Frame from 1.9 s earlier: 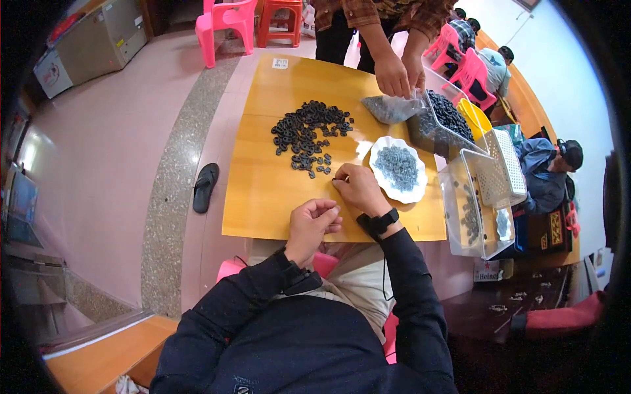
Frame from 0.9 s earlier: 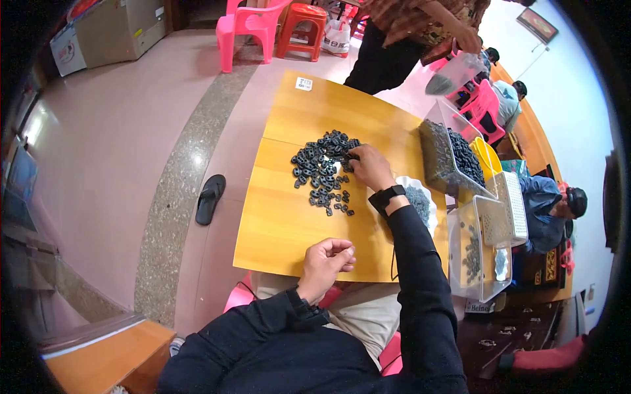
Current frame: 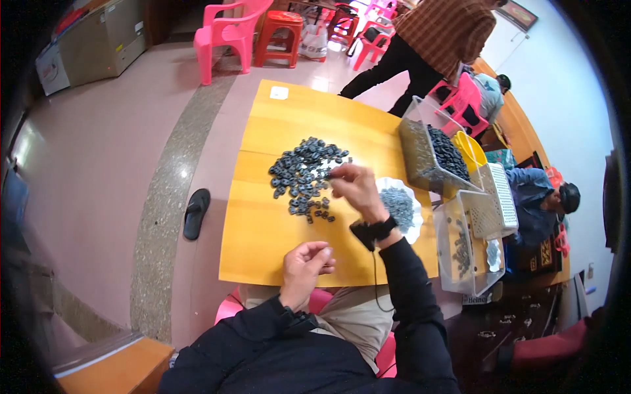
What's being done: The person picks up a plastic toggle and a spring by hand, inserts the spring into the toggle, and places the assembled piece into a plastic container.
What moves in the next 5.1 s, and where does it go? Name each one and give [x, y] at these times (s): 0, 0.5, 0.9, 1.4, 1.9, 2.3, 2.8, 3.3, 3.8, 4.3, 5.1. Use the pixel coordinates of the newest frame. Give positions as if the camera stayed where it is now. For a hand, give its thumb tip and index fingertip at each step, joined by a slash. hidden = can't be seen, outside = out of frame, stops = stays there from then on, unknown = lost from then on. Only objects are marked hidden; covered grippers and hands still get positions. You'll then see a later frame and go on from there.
black oval plastic toggle housing: [328, 177] [330, 235] [341, 197] [340, 189] stops
small black plastic toggle plunger: hidden hidden hidden [323, 215] [342, 213] [330, 246] [334, 255] [332, 260] [335, 256] stops
left hand: [326, 250]/[326, 245] [321, 247]/[316, 236] [323, 249]/[317, 236] [325, 251]/[318, 237] [327, 248]/[321, 236] [327, 251]/[327, 243] [330, 253]/[333, 253] stops
right hand: [332, 182]/[331, 176] [331, 237]/[329, 232] [340, 202]/[342, 193] [330, 219]/[330, 215] [344, 208]/[347, 216] [335, 246]/[332, 242] [339, 256]/[333, 249] [336, 261]/[335, 256] [337, 260]/[336, 254] [337, 259]/[338, 255] [389, 233]/[391, 228]

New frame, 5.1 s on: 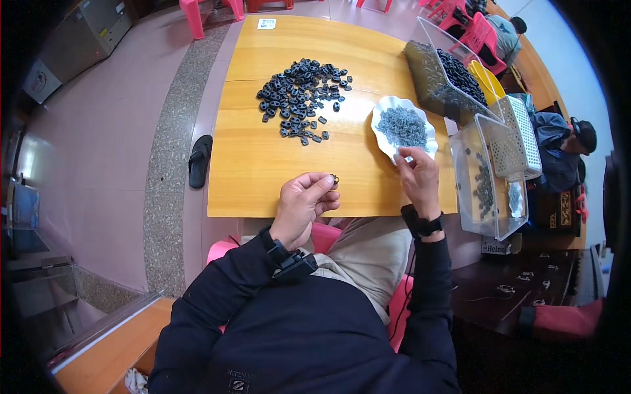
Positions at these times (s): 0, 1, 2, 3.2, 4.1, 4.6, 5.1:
tiny metal coil spring: hidden hidden [408, 133] [343, 183] stops
right hand: [399, 157]/[402, 152] [406, 147]/[407, 145] [409, 138]/[410, 135] [348, 183]/[344, 179] [347, 184]/[342, 181] stops

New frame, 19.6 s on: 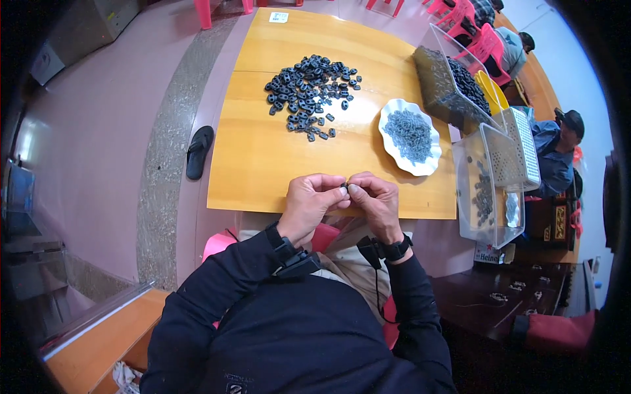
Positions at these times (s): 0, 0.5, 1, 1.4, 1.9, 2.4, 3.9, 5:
black oval plastic toggle housing: [344, 104] [344, 104] [344, 104] [344, 104] [344, 104] [344, 104] [341, 110] [355, 168]
small black plastic toggle plunger: [345, 187] [348, 184] [347, 184] [347, 186] [346, 184] [342, 176] [334, 169] [336, 173]
tiny metal coil spring: [347, 186] [350, 183] [349, 183] [348, 185] [347, 183] [342, 173] [334, 166] [336, 170]
left hand: [344, 189]/[345, 181] [341, 185]/[344, 179] [340, 184]/[344, 180] [341, 187]/[343, 181] [342, 185]/[343, 180] [339, 178]/[341, 174] [330, 170]/[331, 165] [331, 175]/[333, 169]
right hand: [353, 187]/[349, 185] [356, 185]/[351, 182] [356, 184]/[351, 184] [354, 187]/[350, 189] [352, 187]/[348, 187] [454, 371]/[477, 389] [348, 112]/[348, 108] [358, 174]/[355, 160]

